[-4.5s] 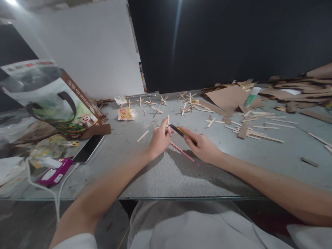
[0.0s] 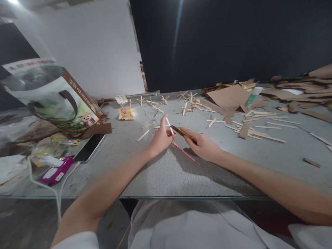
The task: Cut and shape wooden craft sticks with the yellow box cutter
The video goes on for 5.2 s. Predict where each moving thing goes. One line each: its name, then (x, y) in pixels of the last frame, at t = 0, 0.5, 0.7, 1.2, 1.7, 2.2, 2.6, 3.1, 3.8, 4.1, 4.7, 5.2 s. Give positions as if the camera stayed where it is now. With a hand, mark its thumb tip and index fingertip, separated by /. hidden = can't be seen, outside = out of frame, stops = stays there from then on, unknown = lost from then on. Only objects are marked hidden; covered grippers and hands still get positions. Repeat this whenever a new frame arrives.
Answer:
left hand: (174, 136)/(167, 115) (172, 135)/(170, 115) (171, 135)/(170, 115) (172, 135)/(170, 115) (172, 135)/(170, 115) (172, 136)/(171, 116) (172, 136)/(170, 116) (172, 135)/(170, 115) (172, 136)/(170, 115) (172, 136)/(169, 117) (170, 134)/(173, 123) (172, 134)/(175, 123)

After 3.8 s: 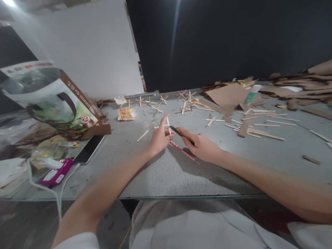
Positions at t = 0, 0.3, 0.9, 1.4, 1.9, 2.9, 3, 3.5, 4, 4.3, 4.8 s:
left hand: (171, 136)/(168, 115) (171, 136)/(168, 117) (169, 134)/(172, 123) (171, 134)/(174, 123) (172, 135)/(172, 120) (169, 140)/(173, 116) (169, 140)/(173, 116) (169, 139)/(173, 117) (170, 139)/(174, 117) (169, 141)/(175, 121) (169, 140)/(174, 125)

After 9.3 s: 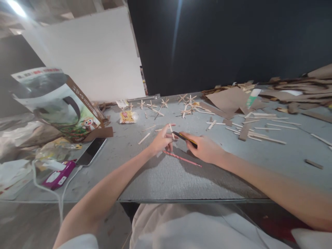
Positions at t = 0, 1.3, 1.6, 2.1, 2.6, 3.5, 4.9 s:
left hand: (172, 144)/(176, 126) (173, 145)/(177, 127) (172, 146)/(179, 127) (174, 145)/(179, 128) (175, 146)/(179, 127) (177, 138)/(177, 129) (175, 141)/(175, 131)
right hand: (187, 142)/(179, 134) (188, 142)/(177, 134) (188, 142)/(177, 135) (186, 141)/(183, 140) (186, 140)/(184, 146) (184, 141)/(182, 148) (180, 139)/(183, 145)

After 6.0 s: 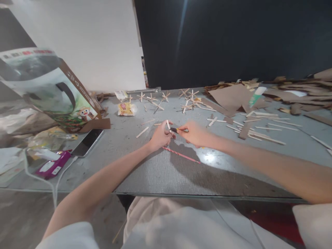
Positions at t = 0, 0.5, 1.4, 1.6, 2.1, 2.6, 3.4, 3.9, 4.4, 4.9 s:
yellow and black box cutter: (181, 130) (182, 133) (183, 132) (184, 130) (184, 129) (185, 129) (182, 125) (181, 124) (181, 123) (183, 128)
wooden craft stick: (169, 127) (170, 126) (170, 124) (170, 121) (171, 119) (172, 120) (169, 119) stops
left hand: (174, 135)/(174, 125) (174, 135)/(169, 120) (174, 132)/(177, 130) (176, 127)/(176, 131) (178, 126)/(173, 134) (174, 129)/(171, 134) stops
right hand: (176, 133)/(178, 140) (180, 135)/(180, 142) (180, 133)/(179, 140) (180, 131)/(180, 139) (180, 129)/(181, 138) (180, 128)/(187, 137) (175, 126)/(178, 135) (174, 126)/(179, 134) (175, 126)/(179, 131) (179, 128)/(177, 135)

